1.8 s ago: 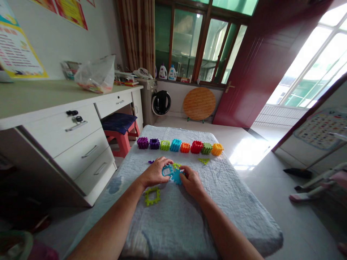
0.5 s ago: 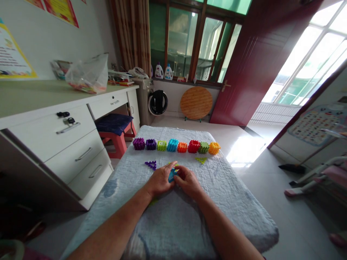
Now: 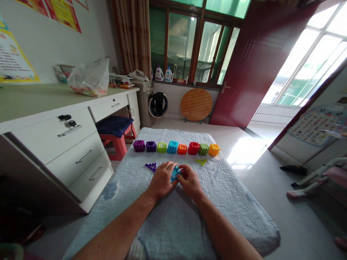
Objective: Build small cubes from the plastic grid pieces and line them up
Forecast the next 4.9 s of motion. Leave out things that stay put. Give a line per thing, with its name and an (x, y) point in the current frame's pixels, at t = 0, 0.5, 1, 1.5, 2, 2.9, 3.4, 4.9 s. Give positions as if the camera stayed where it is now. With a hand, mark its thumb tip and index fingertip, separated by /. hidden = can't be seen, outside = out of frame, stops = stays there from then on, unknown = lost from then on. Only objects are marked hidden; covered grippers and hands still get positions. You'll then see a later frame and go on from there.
light blue square grid pieces: (175, 173) (176, 174) (165, 158) (171, 141) (175, 142) hidden hidden hidden
lime square frame piece: (151, 200) (151, 200) (151, 200) (151, 200) (151, 200) (151, 200) (150, 199) (171, 167)
left hand: (178, 178)/(179, 165) (180, 178)/(179, 165) (166, 163)/(166, 150) (168, 148)/(173, 138) (170, 148)/(177, 143) (165, 158)/(170, 150) (146, 193)/(150, 192) (166, 173)/(173, 163)

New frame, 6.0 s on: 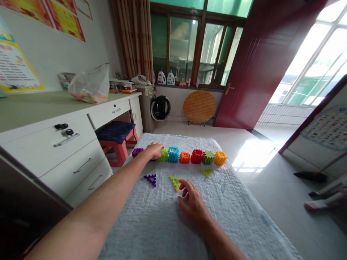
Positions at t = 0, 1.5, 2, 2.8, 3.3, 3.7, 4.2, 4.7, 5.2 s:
lime triangle piece: (175, 182) (176, 186) (175, 186) (178, 188) (178, 190) (178, 186) (178, 184) (179, 184) (164, 165)
lime triangle piece: (207, 173) (195, 175) (188, 184) (186, 185) (182, 189) (180, 186) (181, 184) (181, 184) (165, 166)
left hand: (158, 156)/(164, 150) (181, 192)/(178, 180) (175, 189)/(174, 185) (177, 186)/(177, 177) (182, 195)/(183, 188) (178, 184)/(179, 182) (180, 187)/(180, 187) (178, 188)/(177, 195) (162, 171)/(162, 176)
right hand: (182, 199)/(177, 184) (198, 180)/(193, 176) (188, 181)/(187, 177) (188, 183)/(188, 176) (180, 191)/(178, 185) (183, 187)/(182, 187) (185, 184)/(181, 182) (185, 184)/(181, 180) (189, 182)/(187, 175)

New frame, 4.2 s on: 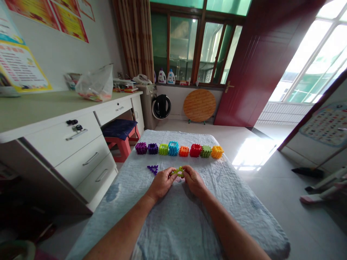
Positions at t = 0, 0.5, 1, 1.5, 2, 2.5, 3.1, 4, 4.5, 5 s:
lime triangle piece: (177, 172) (178, 173) (165, 156) (163, 146) hidden hidden hidden hidden hidden hidden
lime triangle piece: (180, 172) (180, 172) (166, 156) (164, 146) hidden hidden hidden hidden hidden hidden
dark purple triangle piece: (153, 169) (153, 169) (153, 169) (153, 169) (153, 169) (153, 169) (154, 169) (166, 154) (150, 142) (152, 142)
left hand: (179, 174)/(179, 175) (177, 175)/(176, 181) (163, 161)/(163, 165) (164, 148)/(165, 151) (165, 147)/(164, 149) (162, 148)/(164, 153) (151, 173)/(154, 170) (171, 160)/(171, 160) (153, 149)/(151, 151) (150, 145)/(150, 150)
right hand: (183, 172)/(180, 171) (183, 172)/(180, 169) (187, 170)/(185, 165) (187, 173)/(185, 167) (186, 175)/(184, 168) (187, 176)/(184, 169) (185, 176)/(183, 172) (181, 176)/(181, 180) (183, 180)/(180, 179) (183, 181)/(180, 180)

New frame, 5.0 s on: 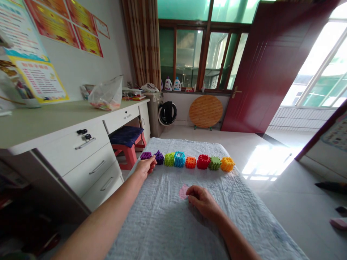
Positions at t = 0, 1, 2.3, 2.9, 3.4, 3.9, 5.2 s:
dark purple triangle piece: (157, 155) hidden hidden hidden hidden hidden (199, 201)
magenta-purple grid piece stack: (146, 156) (146, 156) (147, 158) (150, 161) (155, 172) (188, 182) (186, 181)
dark purple grid piece stack: (159, 158) (159, 158) (159, 158) (158, 162) (166, 171) (192, 170) (191, 155)
left hand: (156, 155)/(155, 160) (170, 187)/(169, 185) (155, 149)/(151, 150) (164, 159)/(159, 161) (167, 179)/(166, 168) (194, 192)/(197, 177) (161, 168)/(156, 163)
right hand: (190, 199)/(187, 197) (189, 197)/(187, 195) (201, 183)/(198, 181) (200, 183)/(197, 181) (200, 183)/(197, 181) (202, 182)/(199, 180) (208, 176)/(203, 175)

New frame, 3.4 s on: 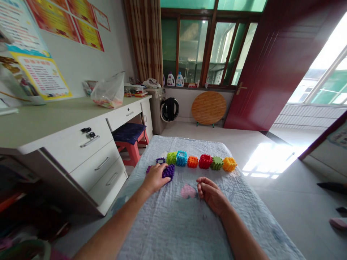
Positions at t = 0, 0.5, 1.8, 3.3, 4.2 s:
magenta-purple grid piece stack: (157, 172) (190, 185) stops
dark purple grid piece stack: (168, 172) (195, 174) (194, 160) stops
yellow grid piece stack: (229, 165) (229, 165) (229, 165) (191, 175) (184, 172)
left hand: (169, 178)/(169, 167) (195, 193)/(199, 178) (163, 167)/(158, 161) (166, 167)/(165, 164) (174, 171)/(172, 166)
right hand: (201, 184)/(199, 181) (204, 184)/(201, 181) (210, 177)/(205, 176) (192, 171)/(191, 166) (212, 166)/(213, 156)

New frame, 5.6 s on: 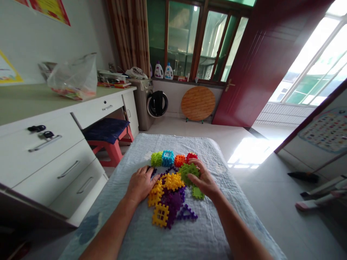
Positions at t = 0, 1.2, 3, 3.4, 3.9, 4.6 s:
lime grid piece stack: (157, 159) (157, 159) hidden (158, 158) (193, 185) (193, 185)
light blue grid piece stack: (168, 158) (168, 158) (168, 158) (168, 158) (168, 158) (177, 156)
red grid piece stack: (191, 157) (188, 164) (173, 171) stops
green grid piece stack: (189, 173) (173, 222) stops
left hand: (159, 174)/(156, 170) (165, 179)/(165, 172) unknown

